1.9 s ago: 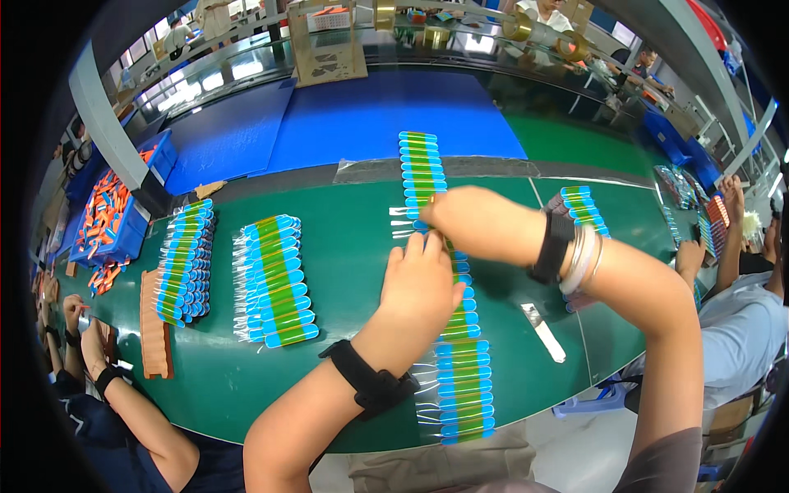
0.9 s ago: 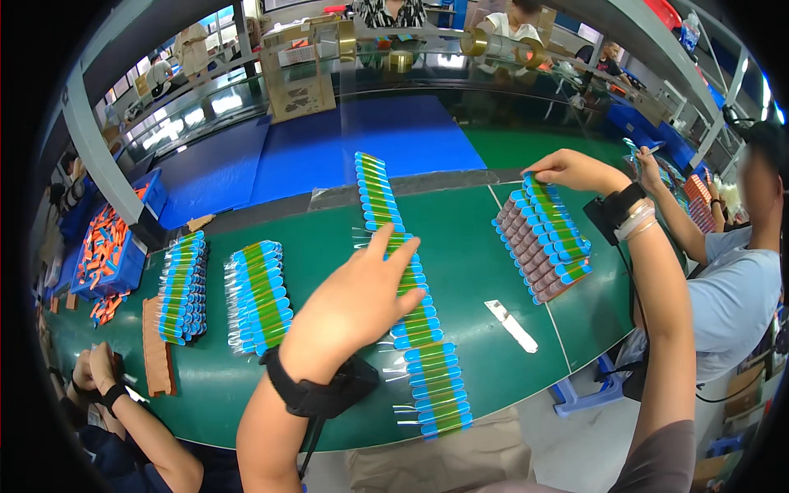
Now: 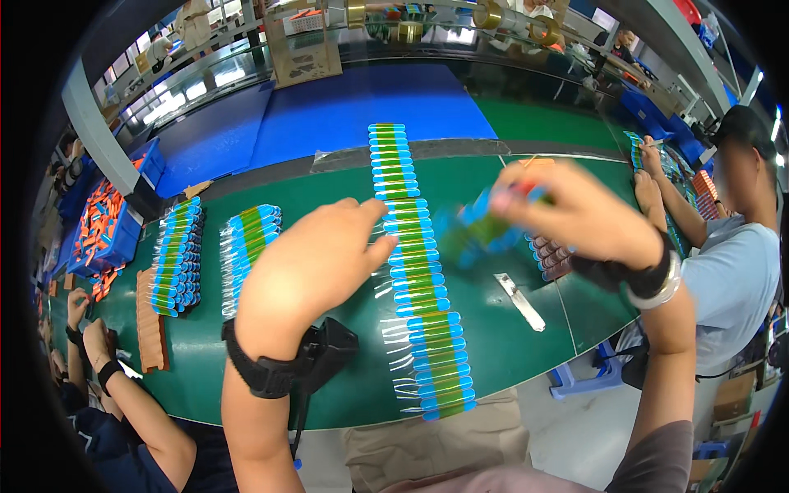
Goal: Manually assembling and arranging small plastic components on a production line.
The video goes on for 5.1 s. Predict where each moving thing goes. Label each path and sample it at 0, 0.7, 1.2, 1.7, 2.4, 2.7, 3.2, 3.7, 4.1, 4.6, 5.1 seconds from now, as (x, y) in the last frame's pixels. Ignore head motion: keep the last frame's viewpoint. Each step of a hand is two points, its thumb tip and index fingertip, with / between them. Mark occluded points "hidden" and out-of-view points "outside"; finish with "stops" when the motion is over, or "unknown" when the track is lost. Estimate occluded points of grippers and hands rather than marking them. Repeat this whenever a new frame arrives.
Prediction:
white-handled knife: (520, 302) (520, 302) (520, 302) (520, 302) (520, 302) (520, 302) (520, 302) (520, 302) (520, 302) (530, 304) (538, 320)
blue-green strip of pieces: (483, 228) (489, 370) (429, 151) (407, 165) (402, 160) (409, 137) (407, 156) (416, 152) (419, 159) stops
blue-green strip of pieces: (393, 160) (407, 189) (422, 232) (429, 228) stops
blue-green strip of pieces: (414, 255) (437, 307) (442, 352) (452, 350) stops
blue-green strip of pieces: (443, 365) (454, 395) hidden hidden hidden hidden hidden hidden hidden hidden (455, 409)
left hand: (391, 243)/(379, 214) (436, 242)/(429, 205) (440, 279)/(423, 225) (433, 253)/(408, 198) (434, 255)/(406, 201) (436, 255)/(409, 201) (439, 252)/(409, 198) (472, 290)/(464, 233) (394, 474)/(389, 461) (423, 425)/(435, 415) (433, 450)/(451, 433)
right hand: (497, 207)/(494, 195) (481, 365)/(484, 350) (427, 163)/(430, 161) (398, 176)/(402, 164) (400, 166)/(400, 156) (400, 95)/(396, 97) (394, 114)/(393, 115) (399, 129)/(397, 110) (518, 285)/(508, 255) (542, 316)/(539, 305) (533, 395)/(530, 385)

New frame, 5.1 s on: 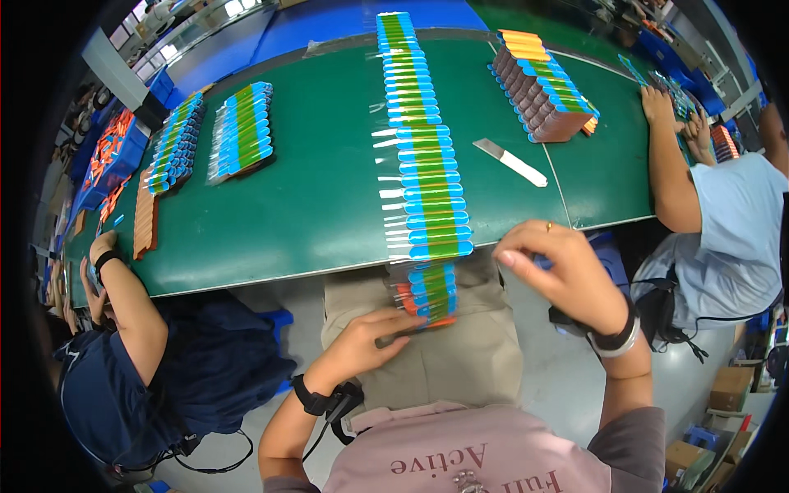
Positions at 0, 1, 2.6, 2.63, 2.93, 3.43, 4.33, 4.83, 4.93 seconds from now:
white-handled knife: (510, 163) hidden (432, 280) (431, 277) (426, 275) (449, 254) (486, 192) (482, 196) (482, 197)
blue-green strip of pieces: (397, 31) (382, 2) hidden hidden hidden hidden (373, 3) stops
blue-green strip of pieces: (412, 86) (386, 33) (376, 48) (376, 48) (376, 48) (376, 48) (381, 33) (386, 34) (386, 37)
blue-green strip of pieces: (433, 191) (401, 86) (400, 92) (400, 92) (400, 92) (400, 92) (407, 89) (411, 94) (412, 97)
blue-green strip of pieces: (433, 291) (439, 207) (433, 194) (433, 194) (433, 194) (433, 194) (454, 198) stops
blue-green strip of pieces: hidden (447, 291) (438, 285) (437, 284) (436, 284) (431, 283) (242, 149) (251, 139) (252, 139)
left hand: (406, 340)/(425, 319) (407, 328)/(423, 292) (412, 302)/(409, 262) (411, 301)/(409, 261) (411, 302)/(409, 263) (408, 298)/(404, 255) (192, 118)/(201, 108) (219, 117)/(225, 115) (221, 123)/(229, 114)
right hand: (508, 254)/(507, 246) (395, 113)/(407, 112) (496, 306)/(468, 281) (491, 307)/(462, 281) (483, 306)/(453, 279) (493, 290)/(479, 267) (495, 215)/(491, 201) (494, 218)/(483, 205) (495, 219)/(483, 206)

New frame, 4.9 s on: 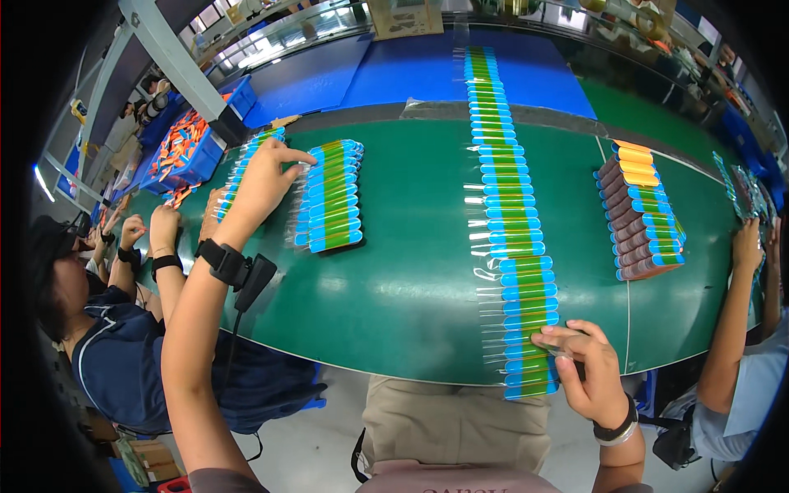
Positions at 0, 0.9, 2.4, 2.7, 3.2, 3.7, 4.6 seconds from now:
white-handled knife: (556, 350) (550, 345) (550, 350) (551, 352) (550, 346) (550, 347) (557, 329)
blue-green strip of pieces: (332, 195) (327, 194) (327, 295) (309, 300) (302, 298) (329, 283) (333, 284)
stack of blue-green taped strips: (333, 200) (326, 201) (335, 297) stops
left hand: (299, 170)/(308, 162) (365, 213)/(307, 165) (332, 242)/(338, 225) (266, 278)/(266, 266) (284, 236)/(289, 220) (340, 231)/(341, 213) unknown

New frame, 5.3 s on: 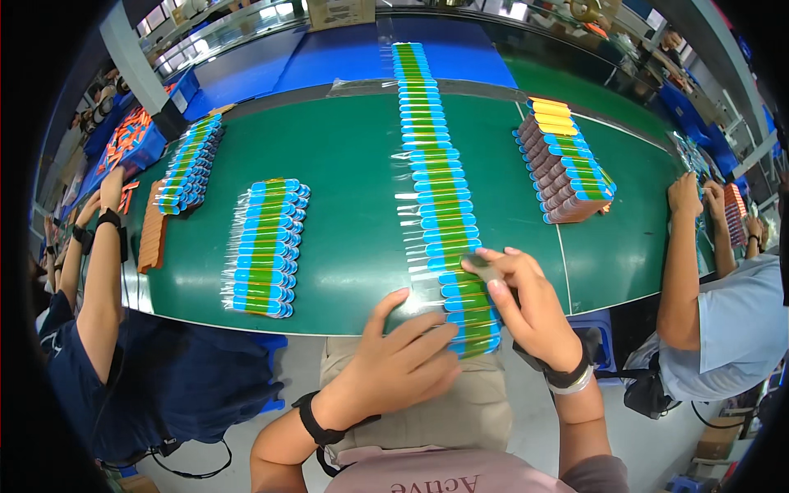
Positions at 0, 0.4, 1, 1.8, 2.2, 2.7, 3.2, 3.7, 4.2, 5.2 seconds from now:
white-handled knife: (486, 270) (491, 295) (457, 358) (447, 355) (517, 330) (497, 268) (490, 273) (481, 295) (495, 281) (453, 361)
blue-green strip of pieces: (411, 62) (411, 67) (423, 82) (423, 82) (423, 82) (423, 82) (423, 82) (413, 80) (420, 90) (436, 148)
blue-green strip of pieces: (423, 113) (421, 124) (438, 150) (438, 150) (438, 150) (438, 150) (438, 150) (432, 152) (439, 171) (449, 271)
blue-green strip of pieces: (444, 203) (444, 226) (458, 269) (458, 269) (458, 269) (458, 269) (458, 269) (461, 274) (462, 286) (450, 349)
blue-green strip of pieces: (471, 314) (465, 334) (460, 346) (456, 343) (415, 358) (357, 359) (269, 252) (262, 250) (271, 244) (271, 244)
left hand: (446, 364)/(450, 360) (414, 317)/(418, 286) (413, 365)/(424, 323) (412, 363)/(424, 322) (413, 371)/(425, 322) (308, 332)/(318, 320) (240, 196)/(249, 185) (224, 195)/(259, 192) (444, 380)/(440, 361) (408, 373)/(408, 321)
right hand: (500, 279)/(496, 264) (498, 304)/(492, 292) (496, 372)/(484, 352) (478, 376)/(464, 352) (505, 343)/(504, 334) (512, 282)/(510, 273) (505, 285)/(502, 273) (496, 300)/(493, 291) (497, 289)/(484, 272) (483, 372)/(481, 362)

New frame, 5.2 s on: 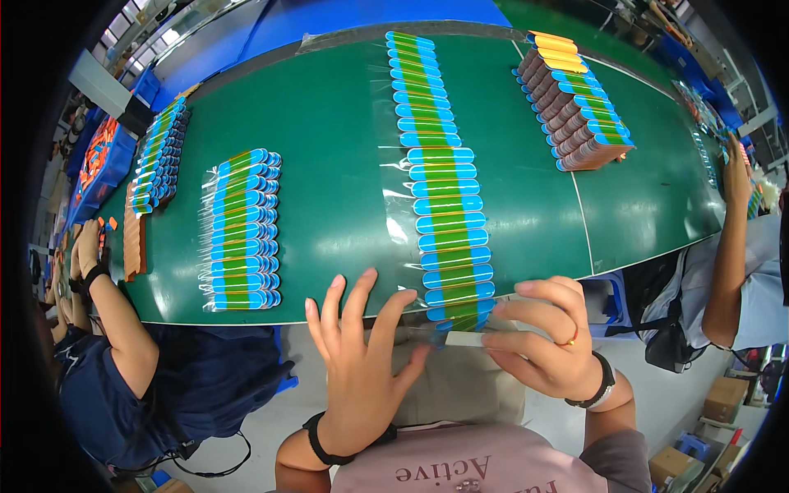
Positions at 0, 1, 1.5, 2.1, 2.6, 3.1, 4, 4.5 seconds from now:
white-handled knife: (464, 338) (469, 330) (452, 332) (440, 333) (533, 311) (484, 237) (508, 297) (534, 316)
blue-green strip of pieces: (422, 89) (422, 89) (422, 89) (422, 89) (407, 101) (427, 83) (428, 98) (450, 226)
blue-green strip of pieces: (450, 228) (450, 228) (450, 228) (450, 228) (437, 230) (461, 206) (457, 247) (457, 288)
blue-green strip of pieces: (459, 320) (432, 335) (428, 337) (422, 341) (408, 348) (295, 309) (244, 234) (244, 234)
left hand: (414, 351)/(408, 295) (418, 346)/(408, 299) (416, 346)/(409, 300) (412, 351)/(404, 300) (410, 353)/(400, 296) (215, 286)/(180, 270) (232, 239)/(256, 207) (403, 287)/(394, 227)
right hand: (498, 347)/(495, 338) (509, 334)/(515, 338) (490, 342)/(491, 338) (464, 349)/(461, 333) (509, 318)/(515, 301) (499, 247)/(505, 243) (504, 299)/(496, 288) (529, 321)/(534, 310)

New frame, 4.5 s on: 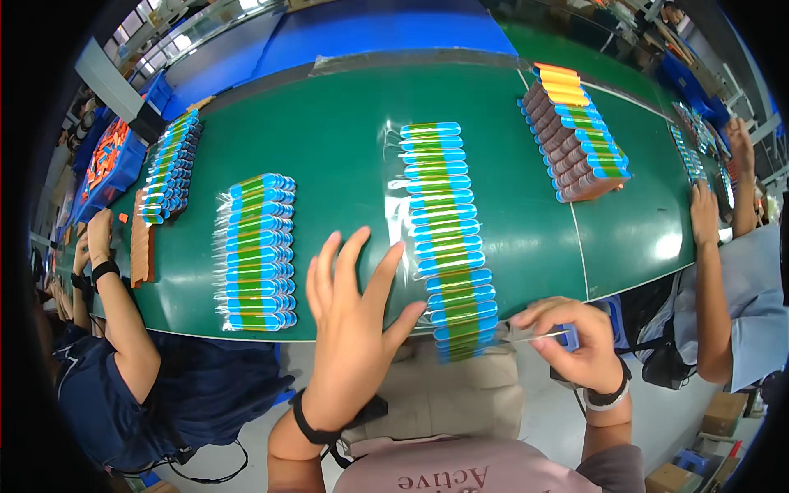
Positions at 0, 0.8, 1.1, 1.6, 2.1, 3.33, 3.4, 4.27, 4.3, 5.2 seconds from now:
white-handled knife: (533, 338) (443, 365) (434, 357) (486, 351) (477, 273) (484, 272) (482, 271) (486, 270) (484, 271) (557, 238)
blue-green strip of pieces: (439, 187) (439, 187) (439, 187) (439, 187) (463, 251) (474, 246) (474, 246) (474, 246) (474, 246) (462, 276)
blue-green strip of pieces: (461, 311) (456, 345) (449, 343) (405, 364) (399, 378) (262, 258) (257, 259) stops
left hand: (410, 309)/(402, 252) (415, 367)/(405, 316) (416, 365)/(406, 316) (410, 368)/(398, 315) (416, 399)/(423, 365) (212, 214)/(237, 210) (207, 212)/(233, 211) unknown
right hand: (528, 342)/(533, 332) (469, 378)/(452, 364) (458, 369)/(447, 359) (499, 361)/(493, 351) (487, 289)/(484, 276) (501, 281)/(500, 273) (500, 283)/(498, 273) (501, 281)/(501, 273) (502, 282)/(502, 274) (597, 101)/(594, 73)

